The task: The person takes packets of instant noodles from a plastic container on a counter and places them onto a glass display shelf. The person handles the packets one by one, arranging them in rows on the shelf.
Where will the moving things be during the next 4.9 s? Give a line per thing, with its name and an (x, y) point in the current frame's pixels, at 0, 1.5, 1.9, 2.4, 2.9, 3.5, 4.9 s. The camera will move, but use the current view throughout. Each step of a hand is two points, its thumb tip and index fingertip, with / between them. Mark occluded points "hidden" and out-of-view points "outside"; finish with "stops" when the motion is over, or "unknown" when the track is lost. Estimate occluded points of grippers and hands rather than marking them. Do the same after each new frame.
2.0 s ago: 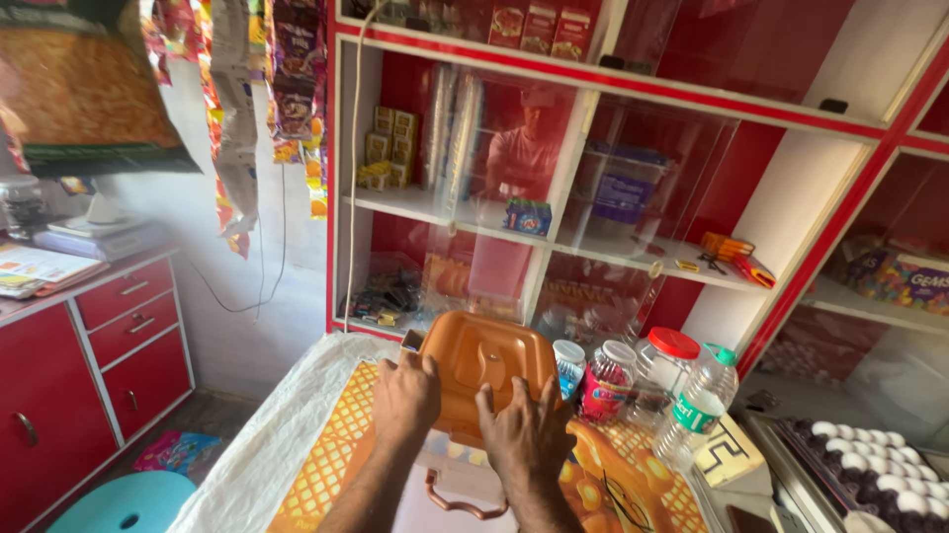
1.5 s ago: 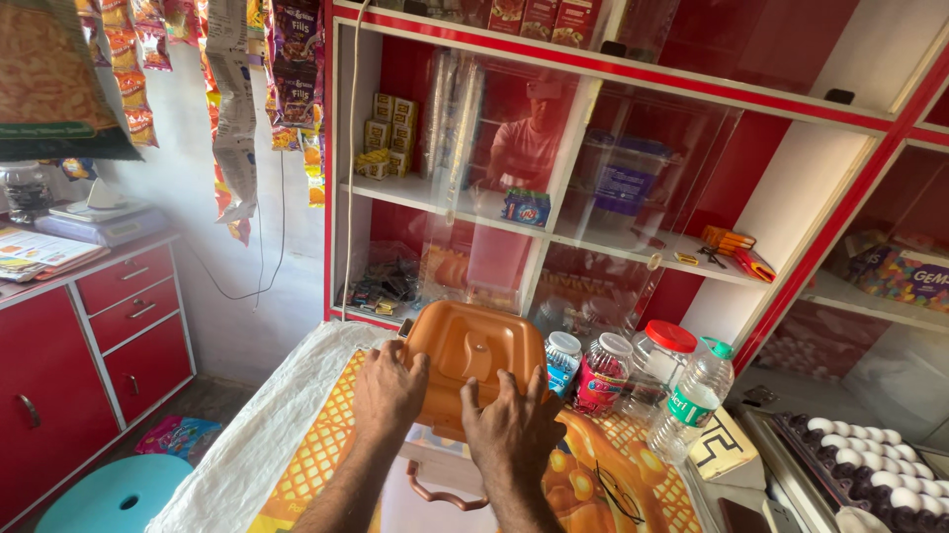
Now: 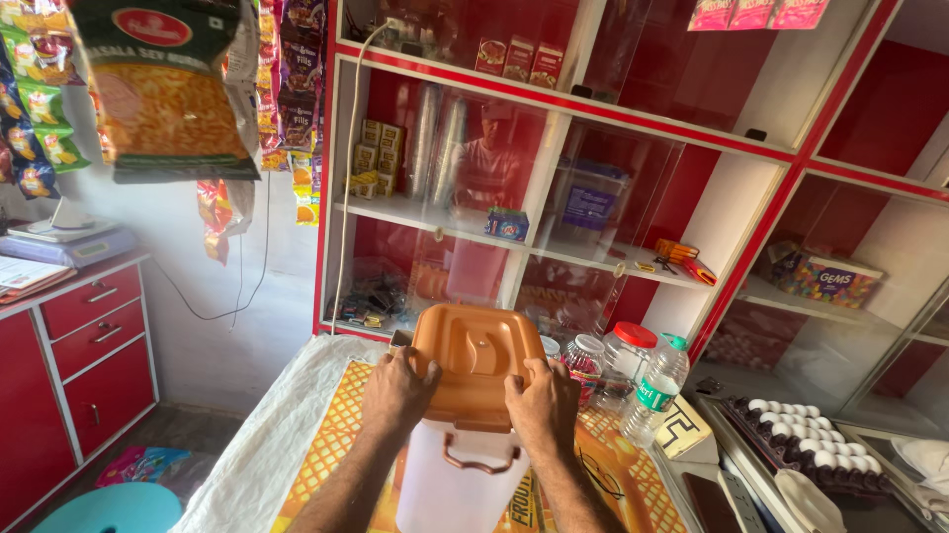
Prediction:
brown plastic lid: (477, 363) (495, 375) (491, 372) (447, 376) (456, 389) (459, 378) (491, 400)
translucent plastic container with brown handles: (463, 471) (475, 478) (476, 478) (444, 479) (450, 491) (461, 472) (451, 486)
left hand: (436, 363)/(411, 349) (466, 362)/(445, 333) (467, 365)/(443, 330) (441, 374)/(355, 357) (452, 379)/(440, 359) (499, 383)/(484, 356) (417, 362)/(396, 346)
right hand: (515, 376)/(530, 363) (483, 388)/(512, 358) (487, 385)/(510, 357) (494, 391)/(548, 392) (518, 397)/(562, 357) (518, 378)/(572, 369) (445, 377)/(456, 369)

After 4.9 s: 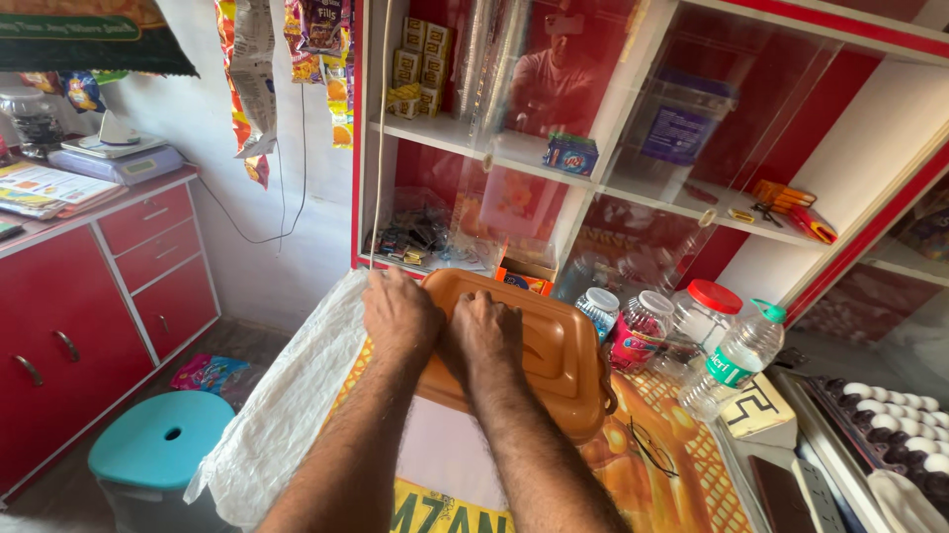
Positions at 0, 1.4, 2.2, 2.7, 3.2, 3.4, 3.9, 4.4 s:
brown plastic lid: (504, 352) (502, 341) (508, 337) (469, 337) (463, 350) (465, 351) (537, 384) outside
translucent plastic container with brown handles: (448, 441) (453, 434) (449, 430) (407, 447) (410, 448) (428, 452) (467, 484) outside
left hand: (423, 299)/(401, 279) (416, 282)/(412, 271) (426, 286)/(425, 278) (404, 286)/(394, 272) (410, 301)/(376, 280) (405, 300)/(368, 291) (479, 303)/(441, 292) (770, 423)/(708, 381)
right hand: (452, 321)/(467, 313) (441, 297)/(435, 294) (451, 297)/(452, 300) (383, 363)/(409, 329) (415, 372)/(442, 343) (498, 361)/(540, 315) (608, 415)/(688, 443) outside

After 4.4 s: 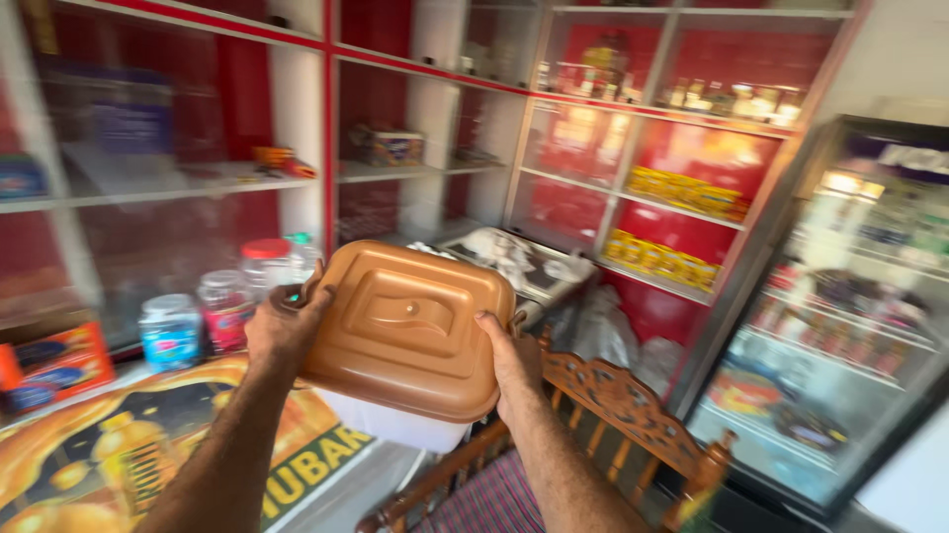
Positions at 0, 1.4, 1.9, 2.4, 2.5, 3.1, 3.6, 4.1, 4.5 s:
brown plastic lid: (408, 326) outside outside outside outside outside hidden hidden hidden
translucent plastic container with brown handles: (397, 420) outside outside outside hidden hidden hidden hidden hidden
left hand: (330, 292)/(301, 295) outside outside outside outside unknown
right hand: (481, 317)/(482, 323) outside unknown

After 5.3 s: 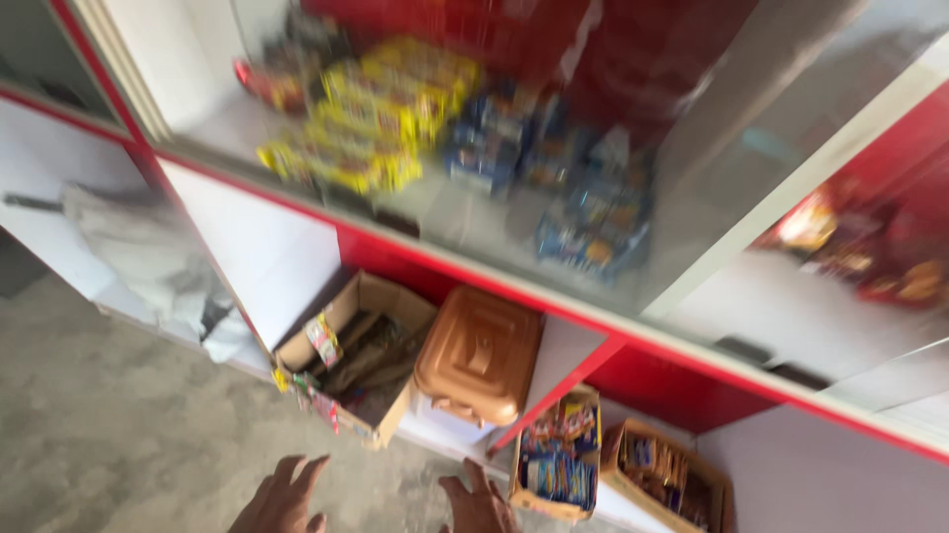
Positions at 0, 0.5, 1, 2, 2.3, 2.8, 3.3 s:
left hand: (318, 519)/(324, 452) outside/(128, 517) unknown
right hand: (451, 525)/(444, 479) outside unknown

